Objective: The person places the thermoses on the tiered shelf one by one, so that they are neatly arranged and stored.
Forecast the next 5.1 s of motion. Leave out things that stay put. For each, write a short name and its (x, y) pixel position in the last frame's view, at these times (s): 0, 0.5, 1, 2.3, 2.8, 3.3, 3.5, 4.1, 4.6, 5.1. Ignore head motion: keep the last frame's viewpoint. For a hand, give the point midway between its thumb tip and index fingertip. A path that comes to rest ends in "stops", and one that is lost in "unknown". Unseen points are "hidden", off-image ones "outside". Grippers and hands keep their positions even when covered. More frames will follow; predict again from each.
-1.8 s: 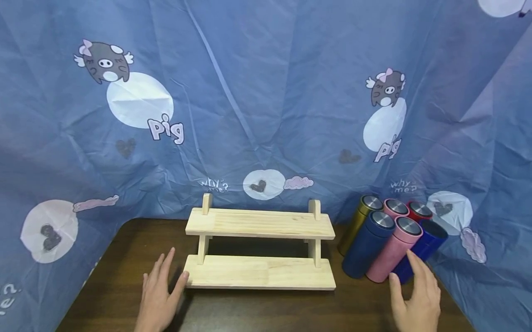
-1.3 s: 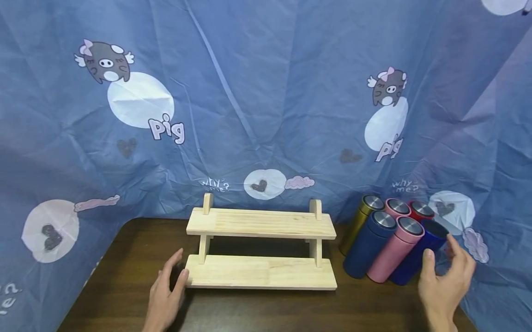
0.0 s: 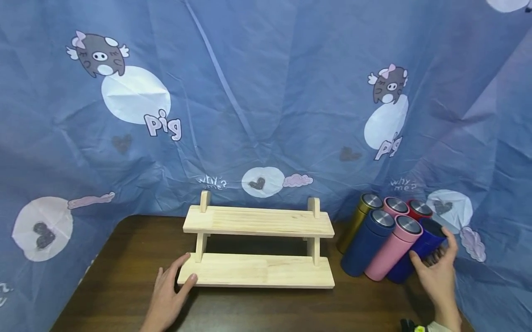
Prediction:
glossy royal blue thermos with black top: (419, 249) (418, 250) (426, 254) (419, 250) (365, 251) (336, 248) (326, 241) (294, 216) (267, 201) (251, 193)
right hand: (417, 237) (417, 237) (430, 240) (425, 235) (371, 232) (341, 228) (330, 222) (297, 197) (269, 182) (252, 175)

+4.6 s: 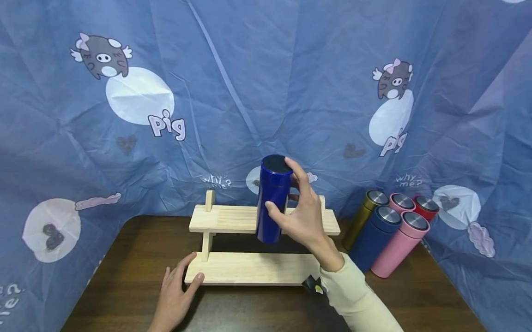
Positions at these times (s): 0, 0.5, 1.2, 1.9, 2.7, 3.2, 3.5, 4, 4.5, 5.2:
glossy royal blue thermos with black top: (273, 199) (255, 192) (237, 186) (230, 183) stops
right hand: (274, 181) (257, 174) (237, 167) (231, 165) (237, 168) (255, 181) (271, 191) (302, 207) (334, 215) (379, 214)

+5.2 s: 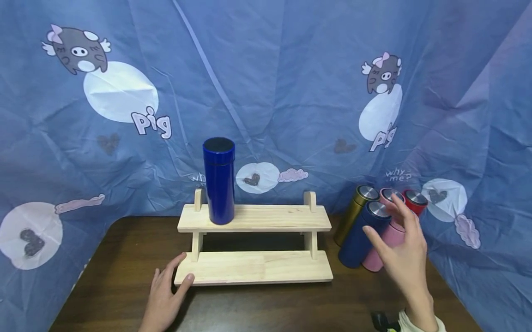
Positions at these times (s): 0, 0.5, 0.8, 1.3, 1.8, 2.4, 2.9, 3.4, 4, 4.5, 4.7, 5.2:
pink thermos with silver top: (390, 237) (390, 237) (390, 237) (390, 237) (390, 237) (390, 238) (389, 239) (390, 239) (393, 239) (401, 238) (404, 237) (393, 239)
right hand: (370, 210) (396, 210) (395, 212) (393, 216) (389, 217) (388, 219) (389, 220) (388, 220) (394, 219) (404, 219) (407, 220) (398, 221)

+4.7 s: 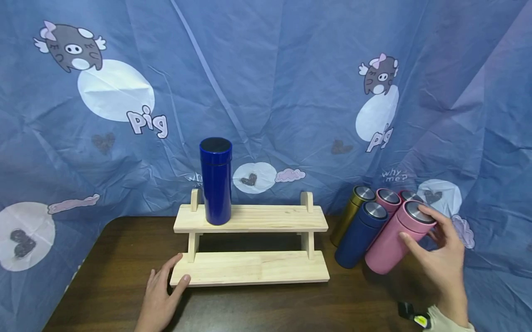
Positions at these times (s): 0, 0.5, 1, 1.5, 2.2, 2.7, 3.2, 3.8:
pink thermos with silver top: (400, 237) (390, 240) (377, 243) (366, 244) (331, 247) (316, 233) (300, 211) (286, 195)
right hand: (403, 220) (394, 222) (382, 223) (369, 223) (333, 221) (318, 209) (303, 187) (285, 170)

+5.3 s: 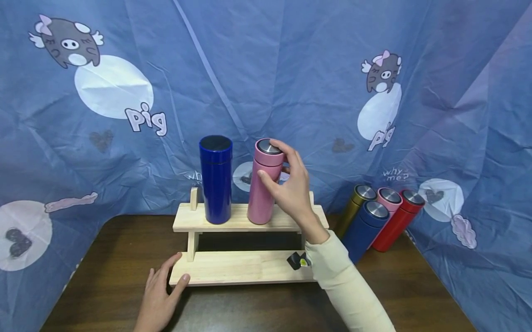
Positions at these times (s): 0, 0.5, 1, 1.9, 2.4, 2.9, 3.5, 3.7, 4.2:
right hand: (263, 157) (264, 155) (265, 155) (282, 170) (296, 187) (315, 203) (331, 211) (338, 210) (354, 208)

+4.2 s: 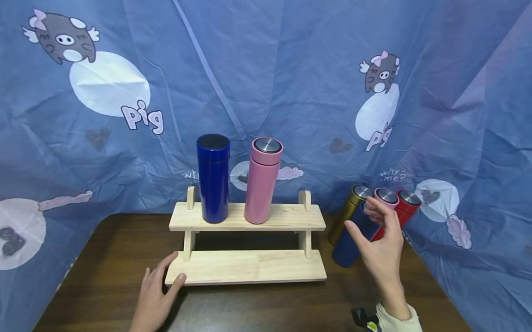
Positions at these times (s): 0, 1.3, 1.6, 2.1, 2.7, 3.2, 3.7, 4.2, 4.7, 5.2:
matte navy thermos with silver top: (357, 234) (357, 234) (358, 235) (358, 235) (357, 235) (359, 235) (363, 233) (362, 236) (358, 238) (349, 222)
right hand: (351, 208) (361, 208) (358, 209) (359, 210) (359, 210) (361, 209) (368, 208) (367, 210) (363, 210) (352, 196)

